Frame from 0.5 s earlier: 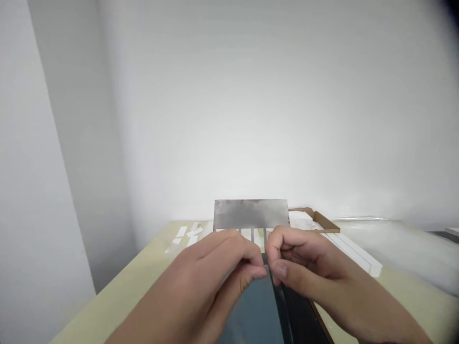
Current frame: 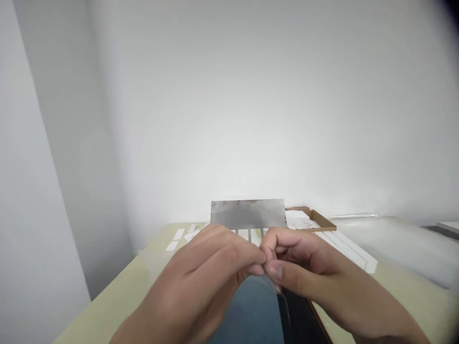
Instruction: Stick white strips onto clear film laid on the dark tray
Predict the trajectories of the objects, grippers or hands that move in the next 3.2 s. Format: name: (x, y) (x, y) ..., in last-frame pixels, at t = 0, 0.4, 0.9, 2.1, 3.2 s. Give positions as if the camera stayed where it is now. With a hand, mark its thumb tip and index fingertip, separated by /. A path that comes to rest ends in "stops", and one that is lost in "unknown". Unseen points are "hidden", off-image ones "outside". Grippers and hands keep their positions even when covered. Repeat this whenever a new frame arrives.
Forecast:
translucent plastic film sheet: (255, 311) (258, 311) (255, 310) (262, 312) (285, 305)
left hand: (245, 260)/(267, 271) (244, 267)/(270, 274) (250, 274)/(272, 281) (242, 272)/(275, 294) (252, 288)/(262, 295)
right hand: (263, 264)/(270, 278) (265, 263)/(268, 275) (263, 264)/(266, 274) (266, 254)/(268, 270) (318, 235)/(318, 253)

